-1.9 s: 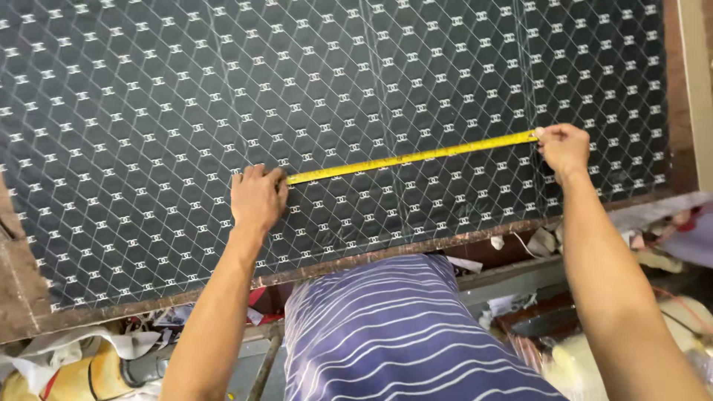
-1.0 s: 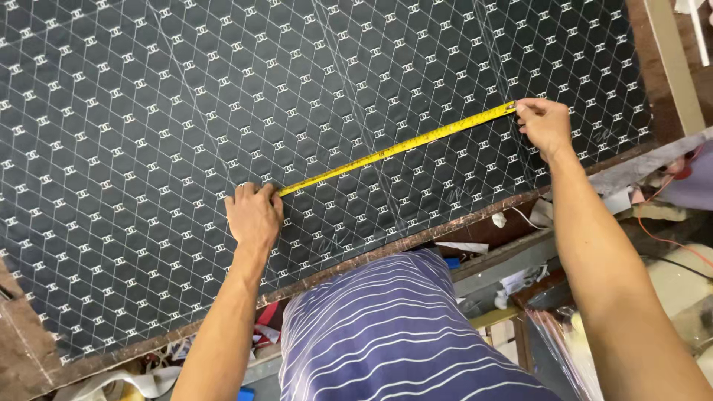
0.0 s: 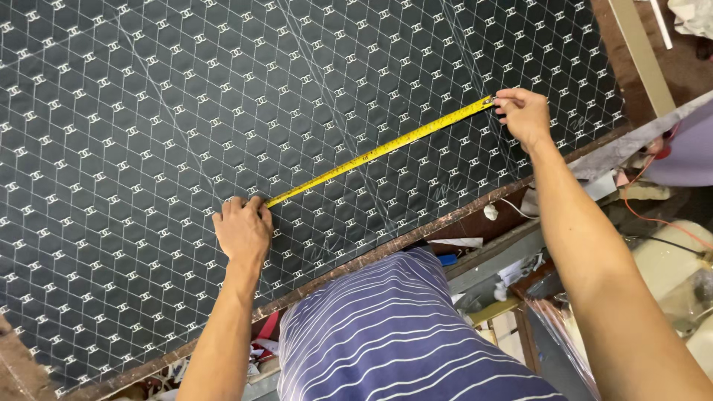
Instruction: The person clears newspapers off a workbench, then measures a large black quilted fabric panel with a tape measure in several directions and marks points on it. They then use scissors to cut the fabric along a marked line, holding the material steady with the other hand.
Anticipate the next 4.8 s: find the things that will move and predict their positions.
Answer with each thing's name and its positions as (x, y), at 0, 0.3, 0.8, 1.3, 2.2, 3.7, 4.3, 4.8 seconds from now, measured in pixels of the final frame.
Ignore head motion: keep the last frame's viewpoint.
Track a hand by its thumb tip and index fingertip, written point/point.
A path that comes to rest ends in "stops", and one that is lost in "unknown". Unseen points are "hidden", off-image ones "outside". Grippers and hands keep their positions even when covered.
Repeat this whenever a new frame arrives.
yellow tape measure: (368, 157) (368, 155) (367, 156) (368, 156) (368, 155) (251, 223) (248, 221) (259, 214)
left hand: (263, 204)/(259, 202) (262, 204)/(259, 202) (263, 204)/(260, 201) (262, 203)/(259, 203) (262, 203)/(259, 201) (144, 279)/(141, 276) (142, 273)/(136, 271) (149, 276)/(143, 269)
right hand: (497, 94)/(492, 87) (493, 96)/(491, 84) (386, 182)/(379, 161) (377, 194)/(376, 162) (377, 194)/(373, 160) stops

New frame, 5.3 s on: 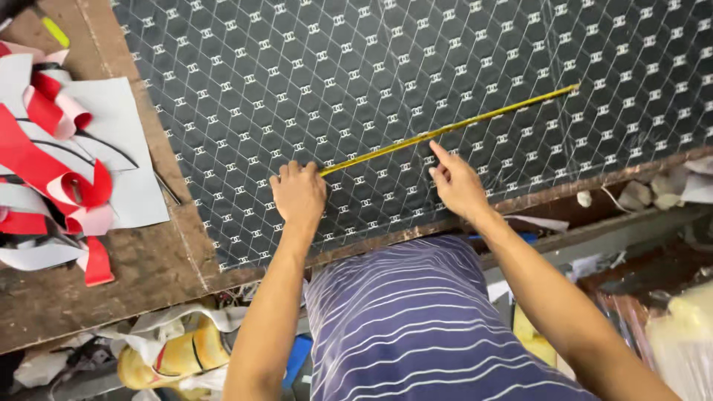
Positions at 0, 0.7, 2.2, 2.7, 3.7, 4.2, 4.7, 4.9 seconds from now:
yellow tape measure: (435, 134) (345, 125) (302, 180) (301, 180) (298, 181) (328, 197) (351, 206) (385, 215)
left hand: (317, 175)/(311, 171) (228, 201)/(223, 193) (186, 208)/(181, 201) (187, 208)/(183, 201) (183, 215)/(180, 208) (244, 224)/(227, 188) (353, 187)/(346, 167) (376, 179)/(387, 178)
right hand: (431, 174)/(432, 142) (433, 174)/(430, 141) (437, 168)/(435, 137) (435, 166)/(433, 135) (429, 164)/(433, 139) (446, 169)/(450, 166) (391, 227)/(393, 196) (417, 242)/(426, 197)

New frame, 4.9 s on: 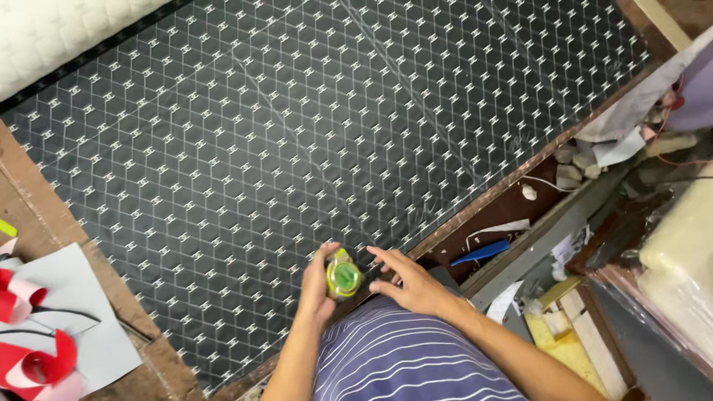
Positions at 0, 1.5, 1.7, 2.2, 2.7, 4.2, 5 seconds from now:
yellow tape measure: (343, 275) (681, 53) (698, 22) outside stops
red and black scissors: hidden hidden hidden hidden outside outside (673, 24)
black quilted fabric panel: (306, 156) (306, 156) (306, 156) (306, 156) (306, 156) (306, 156) (528, 62)
left hand: (325, 247)/(336, 243) (528, 163)/(540, 168) (526, 164)/(536, 167) (579, 116)/(581, 119) (617, 79)/(616, 84) (608, 73)/(608, 75) (629, 63)/(628, 66)
right hand: (374, 288)/(368, 247) (678, 55)/(681, 45) (692, 25)/(683, 18) outside outside outside outside/(696, 22)

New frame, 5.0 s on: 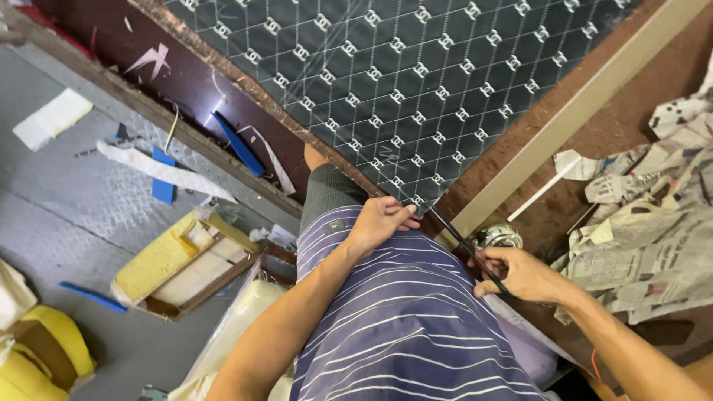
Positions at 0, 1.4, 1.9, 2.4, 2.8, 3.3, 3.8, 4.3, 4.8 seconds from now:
red and black scissors: (468, 247) (445, 238) (440, 231) (431, 222) (420, 213) (407, 202) (392, 187) (375, 170) (351, 149)
black quilted fabric panel: (407, 72) (409, 80) (409, 77) (410, 73) (412, 66) (411, 60) (412, 57) (412, 45) (414, 36)
left hand: (413, 207)/(414, 212) (413, 211)/(412, 219) (412, 212)/(411, 220) (411, 213)/(411, 220) stops
right hand: (474, 293)/(472, 271) (443, 273)/(449, 256) (436, 265)/(444, 250) (424, 255)/(431, 238) (414, 246)/(421, 230) (401, 234)/(411, 219) (386, 219)/(395, 205) (370, 202)/(381, 188) (349, 187)/(359, 172)

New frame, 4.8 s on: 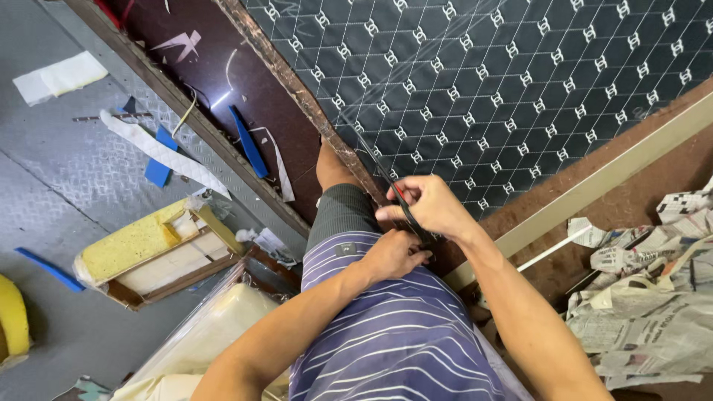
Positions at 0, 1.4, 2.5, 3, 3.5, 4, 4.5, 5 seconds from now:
red and black scissors: (390, 182) (372, 153) (368, 149) (354, 133) (341, 115) (330, 101) (317, 84) (294, 52)
black quilted fabric panel: (474, 95) (465, 73) (465, 69) (464, 56) (460, 40) (457, 24) (453, 9) outside
left hand: (426, 255)/(425, 252) (397, 232)/(398, 227) (332, 113)/(334, 114) (332, 115)/(336, 118) (334, 120)/(336, 124) (336, 125)/(338, 128) (333, 132)/(340, 128) (340, 129)/(342, 132)
right hand: (382, 217)/(392, 203) (364, 189)/(373, 177) (360, 188)/(371, 175) (347, 174)/(359, 162) (334, 156)/(348, 147) (318, 136)/(330, 129) (303, 118)/(318, 111) (283, 88)/(297, 84)

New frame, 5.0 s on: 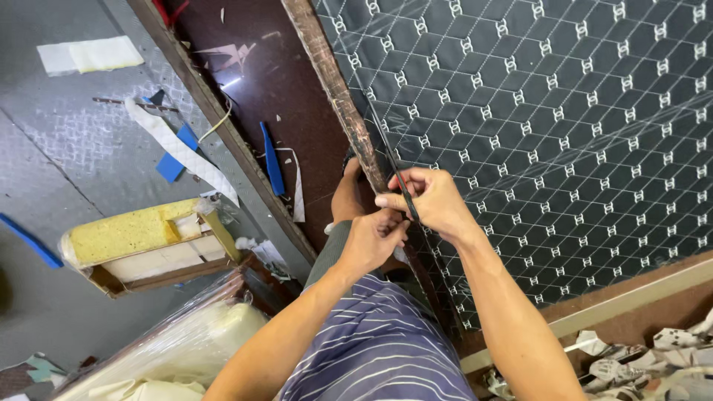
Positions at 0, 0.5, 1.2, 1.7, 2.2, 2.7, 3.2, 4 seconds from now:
red and black scissors: (394, 169) (385, 146) (374, 125) (367, 107) (371, 107) (370, 108) (358, 87) (340, 41)
black quilted fabric panel: (535, 145) (530, 133) (525, 118) (539, 92) (552, 62) (523, 27) (514, 19) outside
left hand: (407, 225)/(406, 225) (406, 227)/(403, 229) (406, 230)/(401, 232) (406, 230)/(399, 233) (317, 38)/(317, 28) (333, 42)/(336, 48) (334, 51)/(336, 57) (332, 59)/(333, 61)
right hand: (380, 200)/(389, 193) (369, 179)/(380, 171) (355, 151)/(366, 147) (350, 139)/(363, 134) (352, 138)/(365, 133) (351, 141)/(364, 134) (340, 119)/(357, 114) (318, 71)/(339, 71)

